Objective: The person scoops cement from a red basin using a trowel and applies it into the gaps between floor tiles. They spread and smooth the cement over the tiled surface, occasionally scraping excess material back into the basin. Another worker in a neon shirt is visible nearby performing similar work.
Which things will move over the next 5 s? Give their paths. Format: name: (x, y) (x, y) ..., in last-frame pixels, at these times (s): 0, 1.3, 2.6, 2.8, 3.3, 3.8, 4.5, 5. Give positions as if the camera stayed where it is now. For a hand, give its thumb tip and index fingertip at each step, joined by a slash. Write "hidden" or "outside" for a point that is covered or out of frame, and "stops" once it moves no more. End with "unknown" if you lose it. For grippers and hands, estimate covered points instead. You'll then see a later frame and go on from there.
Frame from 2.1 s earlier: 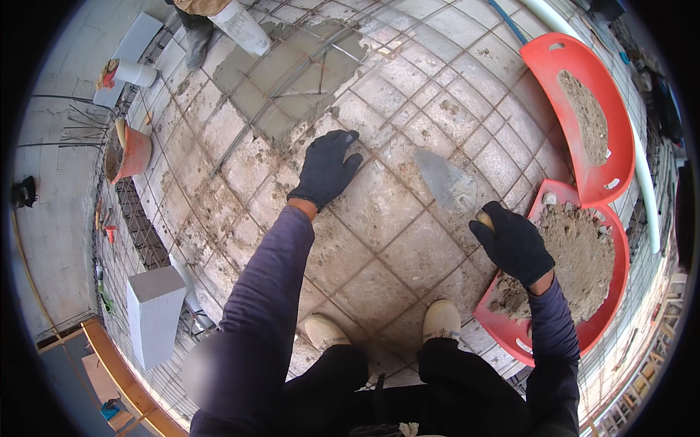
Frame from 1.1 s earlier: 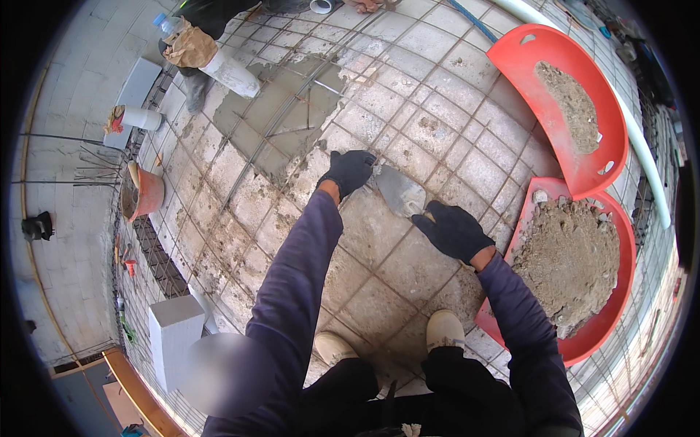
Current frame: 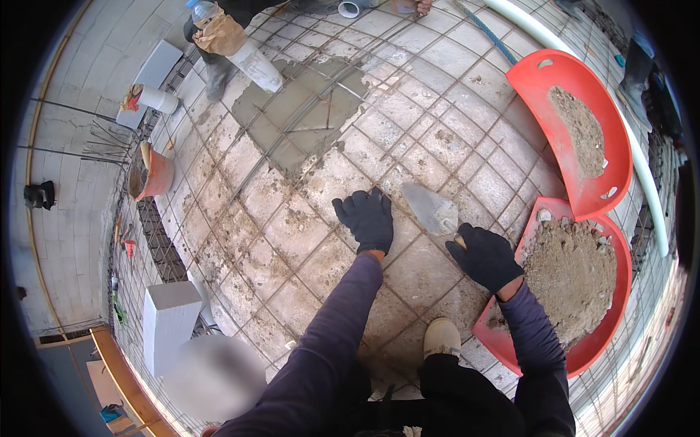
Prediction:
pointed steel trowel with wooden handle: (441, 220) (420, 205) (447, 224) (464, 229) (467, 246) (440, 237) (339, 248) (361, 213)
left hand: (384, 196)/(376, 193) (399, 216)/(391, 209) (389, 146)/(384, 129) (389, 141)/(386, 132) (489, 116)/(472, 91) (321, 345)/(312, 326) (274, 388)/(268, 369) (289, 334)/(298, 316)
right hand: (450, 245)/(463, 239) (427, 230)/(440, 220) (456, 253)/(460, 249) (470, 259)/(475, 253) (475, 271)/(475, 267) (452, 275)/(445, 261) (363, 282)/(362, 266) (374, 253)/(391, 246)

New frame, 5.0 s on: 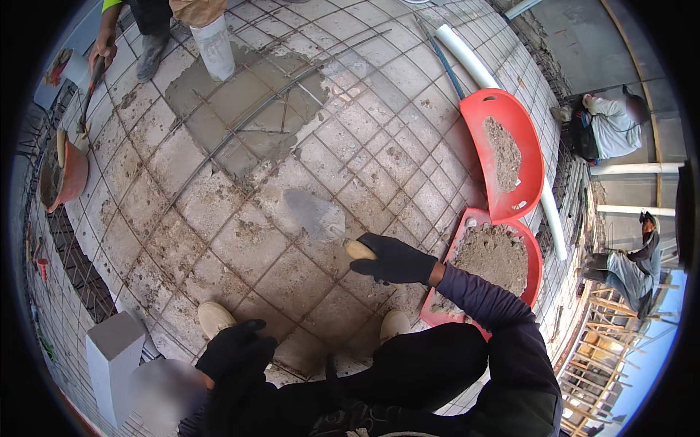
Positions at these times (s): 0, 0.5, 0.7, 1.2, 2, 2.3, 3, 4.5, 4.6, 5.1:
pointed steel trowel with wooden handle: (329, 226) (348, 208) (334, 232) (204, 154) (182, 109) (171, 119) (152, 146) (474, 158) (415, 154) (194, 129)
left hand: (268, 355)/(268, 334) (261, 282)/(260, 263) (256, 292)/(258, 274) (171, 233)/(167, 224) (206, 325)/(203, 307) (157, 202)/(149, 189) (148, 147)/(144, 136) (198, 296)/(202, 282) (201, 294)/(205, 277) (154, 202)/(145, 191)
right hand: (352, 266)/(358, 256) (361, 256)/(370, 250) (356, 295)/(361, 285) (219, 198)/(234, 189) (194, 121)/(203, 111) (183, 130)/(191, 120) (158, 161)/(170, 154) (495, 168)/(477, 169) (444, 176)/(424, 182) (214, 149)/(220, 136)

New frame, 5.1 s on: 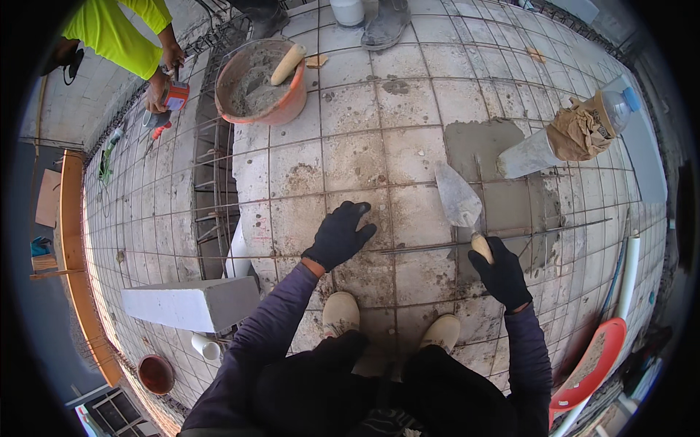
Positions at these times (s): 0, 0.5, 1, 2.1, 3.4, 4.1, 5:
pointed steel trowel with wooden handle: (466, 213) (408, 182) (390, 173) (360, 175) (570, 345) (330, 167) (319, 180)
left hand: (374, 229)/(369, 207) (359, 184)/(351, 159) (368, 177)/(357, 155) (306, 183)/(292, 166) (313, 220)/(306, 195) (312, 188)/(296, 173) (311, 183)/(308, 169)
right hand: (474, 256)/(484, 246) (415, 221)/(426, 209) (385, 211)/(401, 205) (372, 204)/(379, 192) (566, 365)/(558, 358) (357, 197)/(361, 178) (329, 209)/(342, 201)

